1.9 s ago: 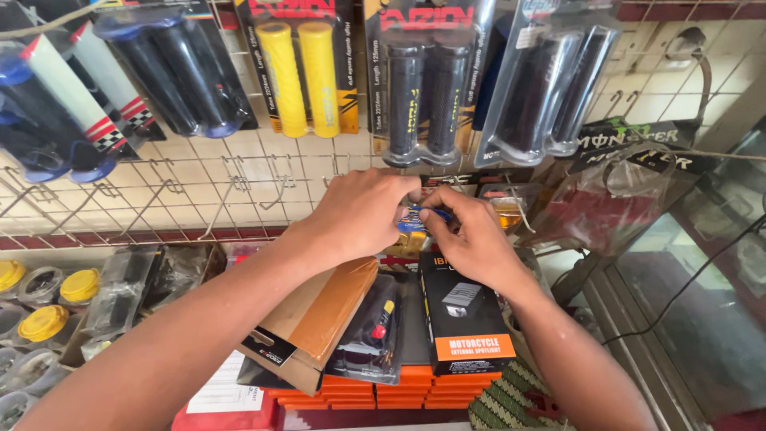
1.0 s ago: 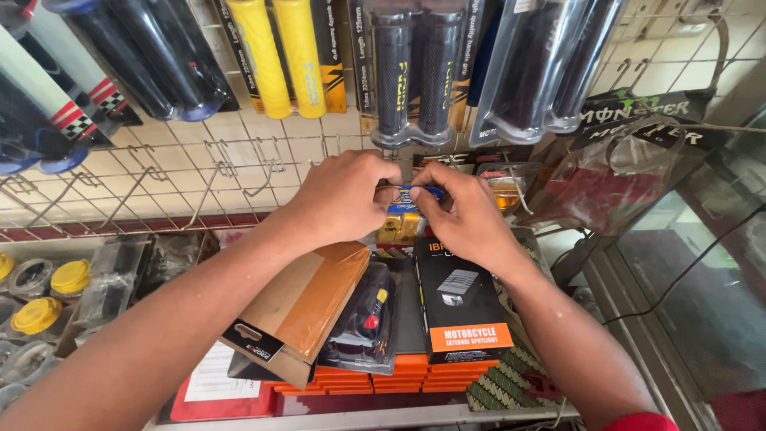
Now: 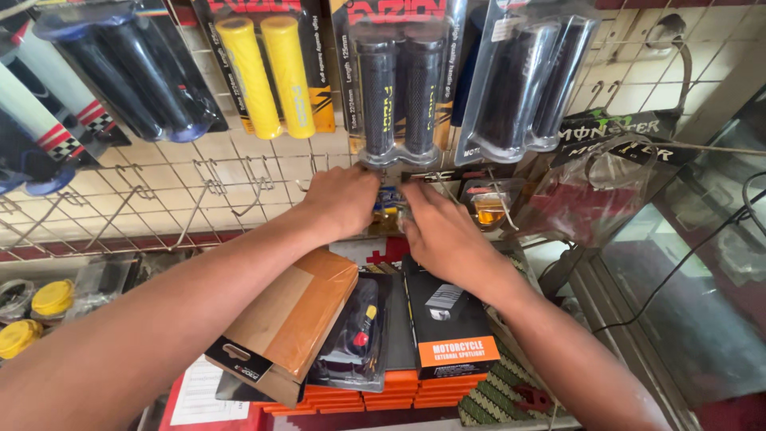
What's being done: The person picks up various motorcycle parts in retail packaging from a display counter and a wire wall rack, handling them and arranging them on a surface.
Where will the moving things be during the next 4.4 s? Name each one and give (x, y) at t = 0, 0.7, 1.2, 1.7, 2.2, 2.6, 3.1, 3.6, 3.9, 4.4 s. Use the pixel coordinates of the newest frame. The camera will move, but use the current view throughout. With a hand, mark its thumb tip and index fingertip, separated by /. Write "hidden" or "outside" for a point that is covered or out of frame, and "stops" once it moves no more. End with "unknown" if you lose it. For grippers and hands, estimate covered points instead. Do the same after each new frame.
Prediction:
blue-carded blister pack of gold parts: (385, 208) (393, 190) (394, 192) (385, 193) (382, 196) (382, 196) (382, 196) hidden hidden hidden
left hand: (363, 210)/(365, 189) (361, 182)/(366, 176) (358, 193)/(361, 185) (352, 210)/(346, 180) (361, 223)/(359, 189) (332, 357)/(320, 296) outside outside outside unknown
right hand: (407, 223)/(405, 196) (384, 231)/(383, 207) (383, 231)/(387, 211) (380, 244)/(376, 224) (404, 286)/(391, 234) (385, 362)/(365, 300) outside outside outside unknown

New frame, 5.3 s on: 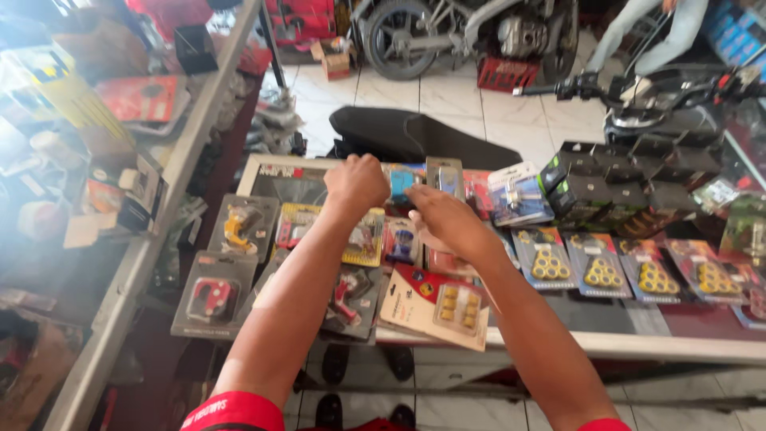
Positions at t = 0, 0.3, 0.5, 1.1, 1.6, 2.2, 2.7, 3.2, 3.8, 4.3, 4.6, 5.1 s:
dark teal-carded blister pack with an orange-gold part: hidden hidden hidden (366, 197) (360, 166) (395, 163) (445, 252) outside outside outside outside hidden
left hand: (381, 181)/(372, 170) (383, 185)/(370, 172) (379, 193)/(369, 179) (371, 199)/(361, 191) (359, 186)/(334, 156) (391, 199)/(379, 164) (469, 247)/(473, 228) outside outside outside unknown
right hand: (417, 216)/(409, 190) (403, 197)/(399, 184) (407, 210)/(398, 188) (407, 208)/(399, 188) (409, 211)/(400, 188) (426, 160)/(422, 159) (489, 245)/(491, 241) outside outside outside unknown

